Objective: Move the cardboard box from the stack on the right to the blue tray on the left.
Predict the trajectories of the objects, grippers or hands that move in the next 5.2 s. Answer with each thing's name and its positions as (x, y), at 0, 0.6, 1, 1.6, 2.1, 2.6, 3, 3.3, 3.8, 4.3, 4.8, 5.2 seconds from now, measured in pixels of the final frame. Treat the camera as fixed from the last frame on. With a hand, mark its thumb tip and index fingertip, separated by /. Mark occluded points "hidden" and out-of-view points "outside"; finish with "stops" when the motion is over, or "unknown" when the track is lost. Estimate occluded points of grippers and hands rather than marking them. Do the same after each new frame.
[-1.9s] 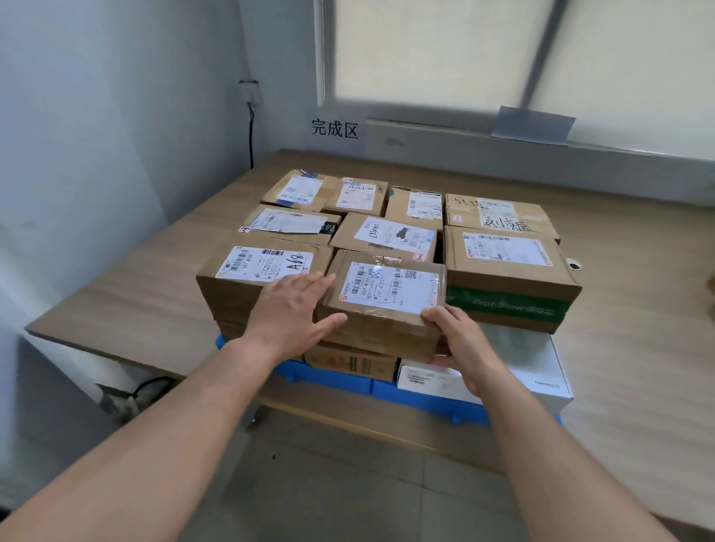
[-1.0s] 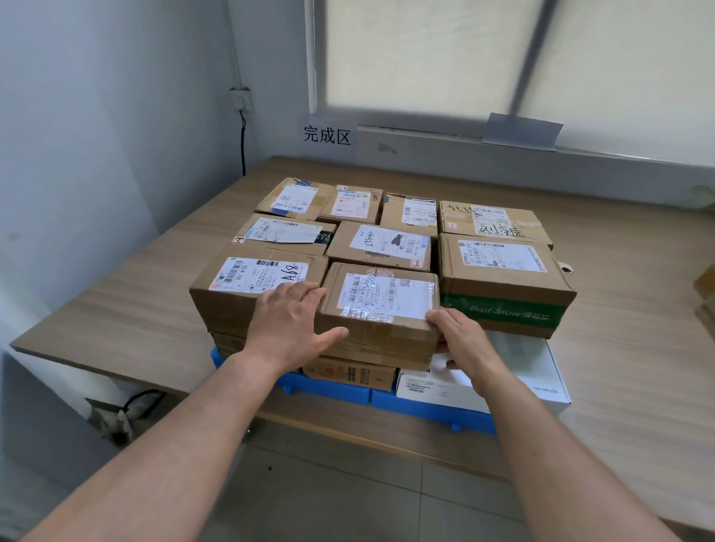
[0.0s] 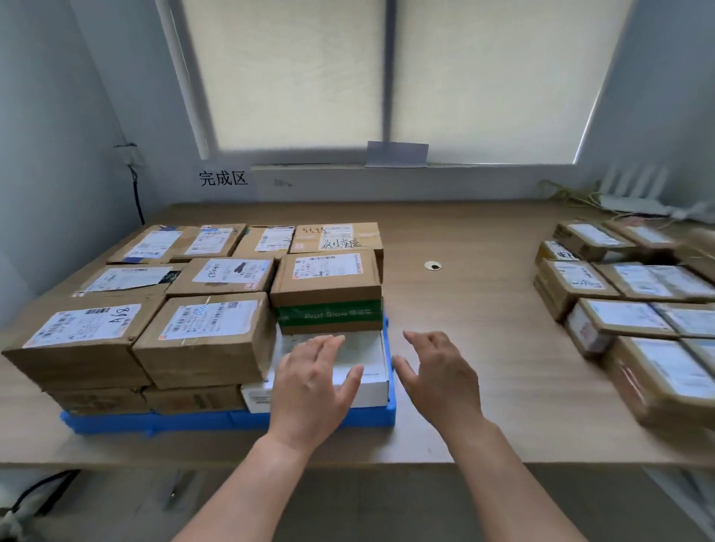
small cardboard box with cream label: hidden outside outside outside outside outside outside outside outside (707, 257) (640, 301) (550, 344)
left hand: (358, 367)/(341, 349) (642, 387)/(592, 353) outside/(702, 335) outside outside outside outside/(707, 247) outside outside (713, 278)/(692, 258) (642, 349)/(583, 332) (571, 413)/(508, 405)
right hand: (398, 347)/(404, 319) (665, 375)/(677, 343) outside outside outside outside outside outside outside outside outside/(703, 278) (637, 365)/(605, 318)

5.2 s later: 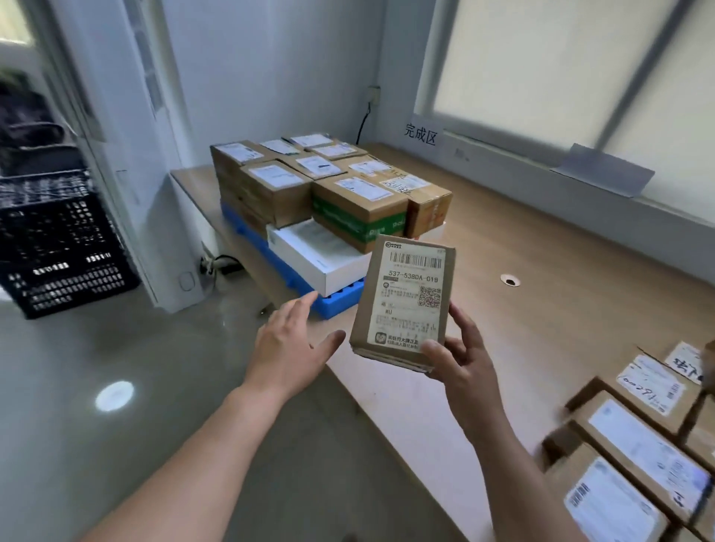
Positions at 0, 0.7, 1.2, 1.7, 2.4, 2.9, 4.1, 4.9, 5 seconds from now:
small cardboard box with cream label: (404, 302) (319, 236) (317, 231) (308, 227) (307, 221) (313, 220) stops
left hand: (341, 324)/(312, 285) (271, 241)/(254, 210) (275, 201)/(275, 183) (282, 183)/(295, 177) (272, 202)/(293, 179) (276, 202)/(294, 181) (290, 219)/(302, 203) (476, 409)/(481, 360) (518, 451)/(527, 396)
right hand: (421, 343)/(443, 298) (323, 250)/(342, 227) (315, 241)/(336, 223) (298, 229)/(322, 220) (284, 216)/(325, 216) (292, 231)/(325, 213) (326, 239)/(352, 229) (502, 424)/(558, 418) (551, 471)/(616, 470)

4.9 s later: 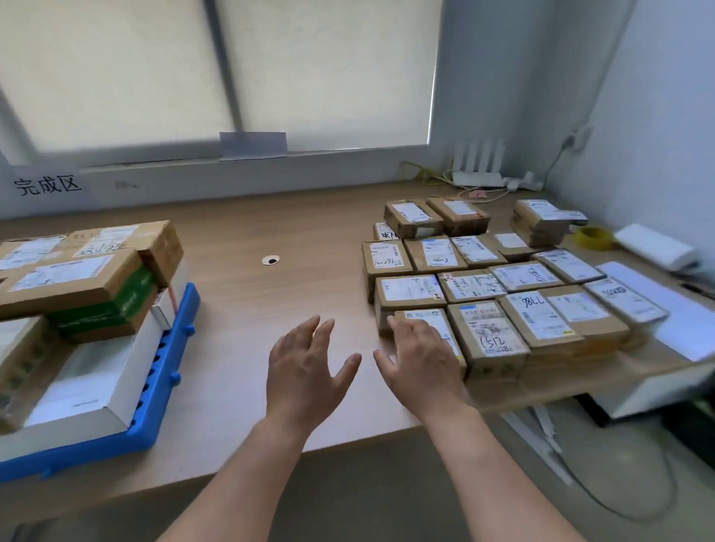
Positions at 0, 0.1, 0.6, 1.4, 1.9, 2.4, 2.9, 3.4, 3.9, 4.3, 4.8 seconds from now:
small cardboard box marked 5082: (542, 221) (542, 221) (542, 221) (542, 221) (542, 221) (545, 219) (549, 209) (516, 219) (437, 256) (350, 318) (224, 360)
left hand: (357, 352)/(328, 323) (395, 347)/(367, 316) (532, 304)/(506, 268) (554, 232)/(531, 212) (551, 213)/(524, 205) (547, 221)/(528, 215) (557, 220)/(535, 206) (505, 243)/(477, 231) (427, 301)/(386, 292) (339, 380)/(278, 375) (195, 431)/(116, 430)
right hand: (375, 344)/(390, 310) (413, 339)/(427, 307) (548, 306)/(569, 281) (581, 243)/(590, 226) (573, 216)/(579, 212) (569, 218)/(560, 214) (571, 221)/(566, 195) (542, 232)/(530, 203) (471, 275)/(449, 234) (394, 336)/(363, 288) (264, 370)/(240, 321)

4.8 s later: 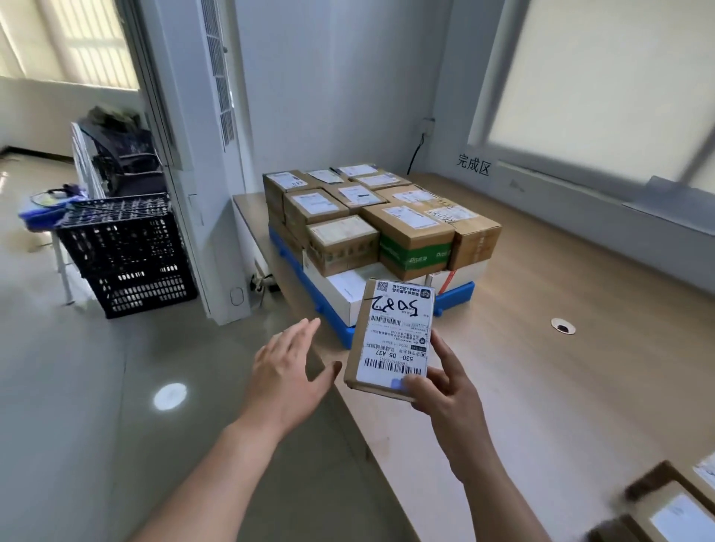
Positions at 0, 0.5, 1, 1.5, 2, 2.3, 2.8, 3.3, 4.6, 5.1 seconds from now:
small cardboard box marked 5082: (391, 339) (376, 288) (370, 275) stops
left hand: (335, 356)/(315, 309) (332, 292)/(319, 257) (321, 255)/(324, 220) (325, 252)/(340, 227) (325, 253)/(340, 232) (326, 249)/(341, 229) (331, 227)/(350, 217) (362, 284)/(374, 276) outside/(622, 541) outside
right hand: (402, 377)/(427, 326) (379, 306)/(402, 274) (358, 277)/(386, 264) (358, 261)/(377, 263) (351, 261)/(376, 262) (350, 259)/(377, 262) (368, 265)/(392, 266) (402, 306)/(427, 304) outside outside

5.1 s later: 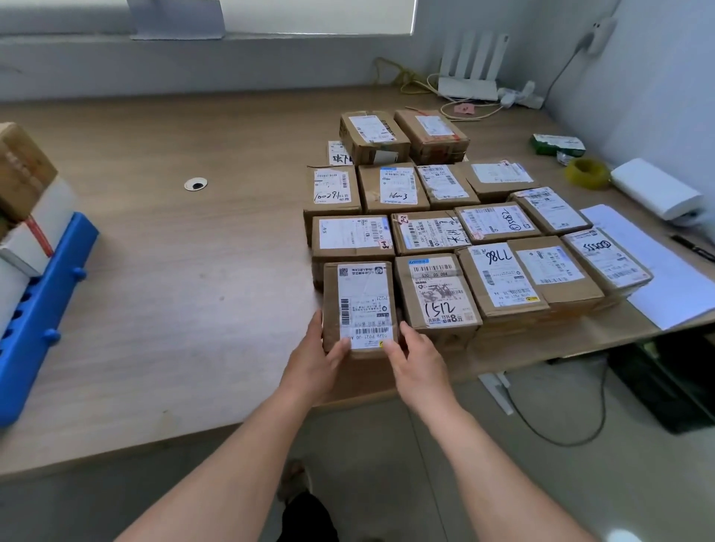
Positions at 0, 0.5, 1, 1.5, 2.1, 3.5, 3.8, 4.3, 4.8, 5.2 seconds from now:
cardboard box with yellow-cornered white label: (360, 308) (353, 315) (310, 272) (79, 240) outside outside outside outside outside outside
left hand: (347, 340)/(331, 307) (338, 357)/(311, 296) (281, 317)/(256, 251) outside outside outside outside outside outside outside
right hand: (387, 339)/(399, 318) (374, 355)/(390, 318) (327, 325)/(349, 256) (66, 312)/(100, 220) outside outside outside outside outside outside

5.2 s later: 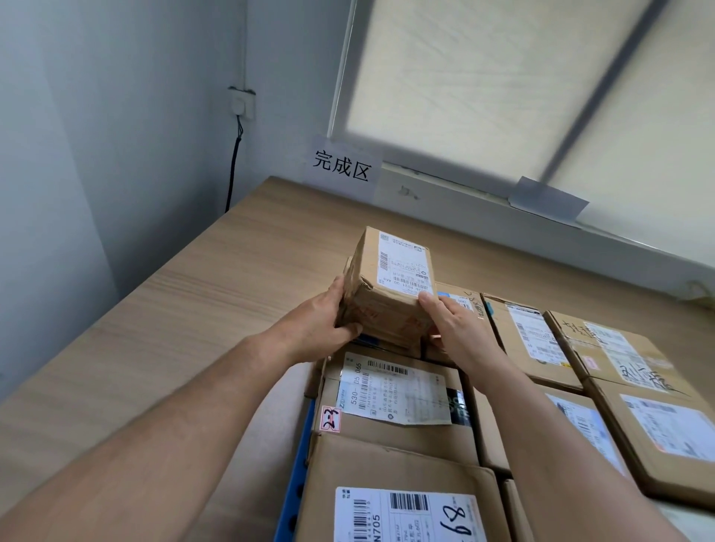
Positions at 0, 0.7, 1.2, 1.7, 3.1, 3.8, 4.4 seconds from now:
left hand: (358, 323)/(348, 266) (501, 358)/(435, 317) outside outside outside outside outside
right hand: (424, 290)/(415, 297) (558, 369)/(556, 329) outside outside outside outside outside

